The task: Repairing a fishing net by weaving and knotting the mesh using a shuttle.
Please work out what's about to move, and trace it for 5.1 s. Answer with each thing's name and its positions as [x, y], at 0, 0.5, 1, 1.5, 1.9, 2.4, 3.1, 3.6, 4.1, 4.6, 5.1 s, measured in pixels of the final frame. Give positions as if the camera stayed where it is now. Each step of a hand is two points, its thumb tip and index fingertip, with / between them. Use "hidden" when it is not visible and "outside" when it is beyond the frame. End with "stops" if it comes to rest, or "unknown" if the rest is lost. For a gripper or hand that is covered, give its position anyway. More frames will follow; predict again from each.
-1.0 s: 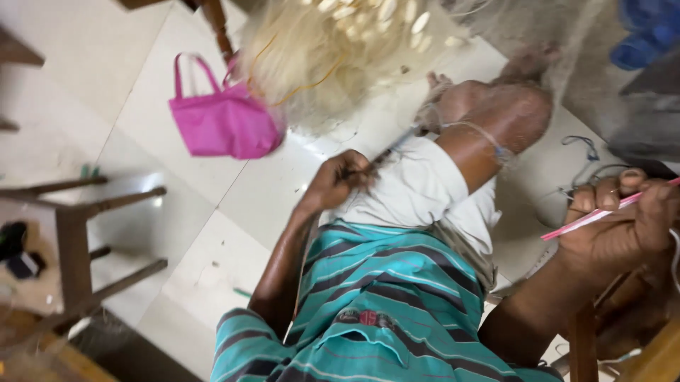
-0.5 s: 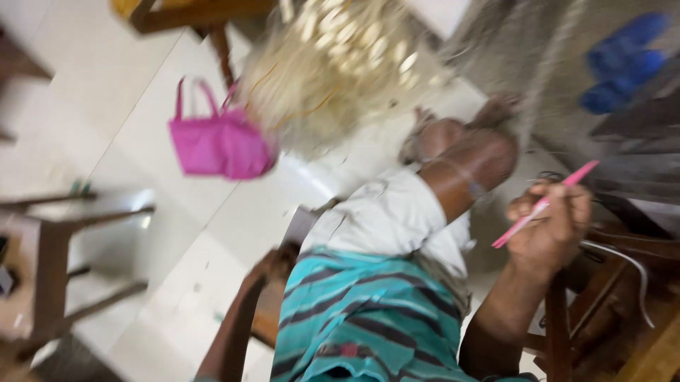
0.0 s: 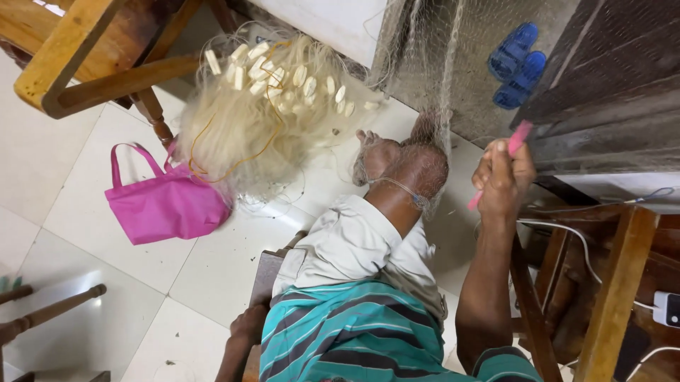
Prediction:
pink netting shuttle: [501, 164] [479, 156] [573, 259] [521, 230] [437, 208] [485, 243] [549, 298] [513, 272] [521, 269] [516, 262] [527, 273]
fine mesh fishing net: [423, 133] [422, 124] [463, 142] [426, 148] [403, 170] [411, 176] [421, 192] [420, 186] [435, 182] [408, 168] [412, 180]
left hand: [269, 328]/[266, 322] [352, 180]/[345, 197] [395, 175]/[379, 188] [342, 173]/[337, 174] [310, 222]/[321, 207] [286, 227]/[294, 218] [223, 192]/[230, 184] [276, 179]/[274, 180] [325, 167]/[323, 174] [219, 111]/[221, 116] [204, 99]/[208, 103]
right hand: [499, 143]/[493, 148] [451, 150]/[458, 148] [552, 235]/[558, 235] [504, 206]/[507, 205] [441, 177]/[429, 191] [492, 219]/[491, 229] [531, 273]/[536, 281] [490, 255]/[495, 260] [497, 254]/[503, 259] [495, 245]/[500, 250] [506, 255]/[513, 262]

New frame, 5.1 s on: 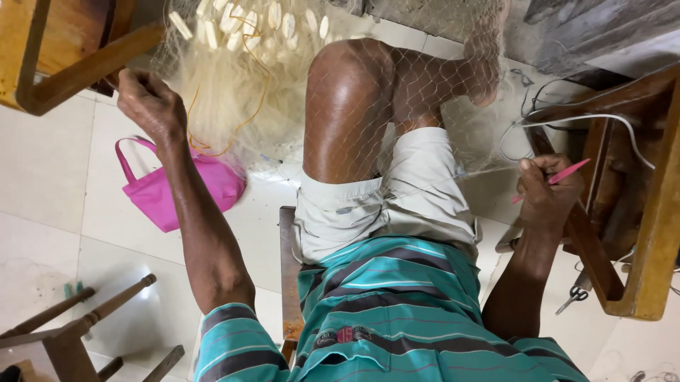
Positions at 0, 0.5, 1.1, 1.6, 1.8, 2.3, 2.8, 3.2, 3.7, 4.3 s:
pink netting shuttle: [552, 179] [568, 186] [588, 197] [586, 197] [585, 196] [591, 200] [593, 197] stops
fine mesh fishing net: [398, 106] [401, 106] [411, 108] [413, 108] [413, 108] [425, 107] [439, 110] [426, 102] [430, 103] [435, 107]
left hand: [149, 78]/[153, 81] [125, 70]/[130, 71] [164, 82]/[164, 85] [176, 82]/[174, 86] [184, 82]/[181, 87] [208, 69]/[199, 69] [309, 97]/[302, 89] [242, 79]/[240, 85] [229, 87]/[227, 90] [237, 93]/[233, 104]
right hand: [526, 165]/[535, 171] [540, 172]/[550, 177] [567, 178]/[576, 186] [564, 177]/[572, 187] [565, 175]/[571, 185] [571, 178]/[577, 189] [572, 176]/[579, 187] stops

